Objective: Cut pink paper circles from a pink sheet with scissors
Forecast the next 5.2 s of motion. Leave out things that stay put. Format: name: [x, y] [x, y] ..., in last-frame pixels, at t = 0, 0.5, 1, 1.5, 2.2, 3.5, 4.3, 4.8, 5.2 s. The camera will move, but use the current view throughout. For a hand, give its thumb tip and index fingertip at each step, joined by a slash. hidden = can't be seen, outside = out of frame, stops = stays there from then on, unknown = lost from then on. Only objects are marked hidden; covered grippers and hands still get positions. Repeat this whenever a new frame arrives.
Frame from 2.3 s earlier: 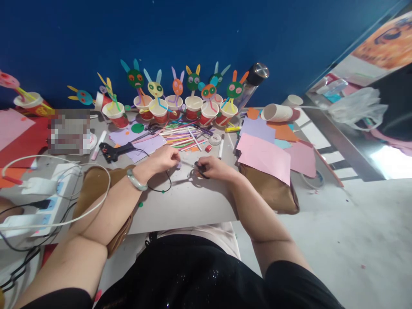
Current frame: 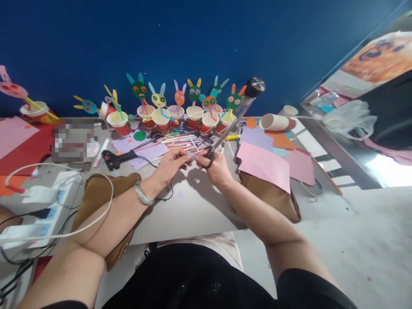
black-handled scissors: [214, 149] [201, 161] [194, 167] stops
left hand: [195, 155]/[188, 158] [190, 151]/[181, 154] [188, 152]/[179, 154] [189, 153]/[180, 155] [189, 153]/[179, 155] [188, 151]/[180, 152] [189, 156]/[181, 156] stops
right hand: [195, 156]/[200, 157] [189, 170]/[195, 169] [189, 176]/[195, 180] [191, 175]/[197, 179] [190, 175]/[197, 179] [189, 174]/[200, 179] [192, 178]/[198, 182] stops

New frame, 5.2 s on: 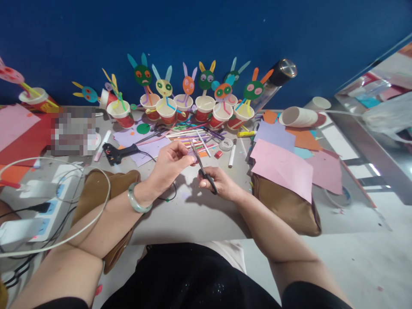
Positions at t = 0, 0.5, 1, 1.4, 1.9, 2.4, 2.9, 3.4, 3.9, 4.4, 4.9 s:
black-handled scissors: [202, 169] [224, 154] [222, 157] [228, 157] [202, 166] [198, 167] [202, 166] stops
small lilac paper circle: [194, 157] [200, 163] [203, 169] [204, 164] [189, 146] [182, 141] [194, 153] stops
left hand: [195, 157]/[186, 156] [203, 161]/[199, 160] [204, 170]/[201, 162] [209, 164]/[200, 167] [192, 145]/[185, 152] [187, 141]/[179, 148] [197, 154]/[189, 158] stops
right hand: [198, 183]/[207, 184] [216, 158]/[209, 169] [203, 167]/[209, 170] [209, 163]/[213, 167] [193, 181]/[198, 181] [191, 184]/[200, 185] [196, 181]/[201, 182] stops

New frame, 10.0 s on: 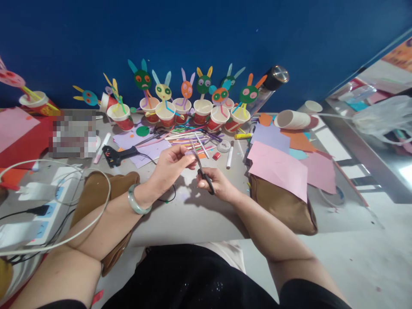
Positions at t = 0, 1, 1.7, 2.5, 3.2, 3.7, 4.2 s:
left hand: [195, 156]/[190, 158] [195, 153]/[189, 157] [193, 152]/[187, 155] [191, 150]/[186, 153] [173, 155]/[172, 142] unknown

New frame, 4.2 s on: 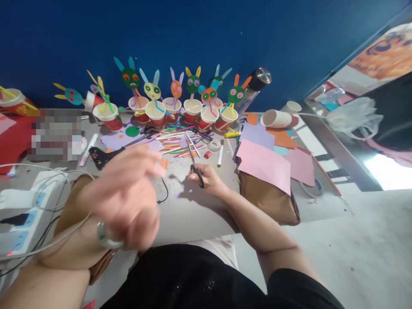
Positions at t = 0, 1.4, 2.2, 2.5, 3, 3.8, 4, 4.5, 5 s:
left hand: [166, 174]/[163, 153] [187, 153]/[182, 158] [186, 157]/[182, 161] stops
right hand: [186, 175]/[195, 178] [187, 186]/[192, 184] [189, 185]/[193, 183] [190, 185]/[194, 184] [190, 186]/[195, 185] stops

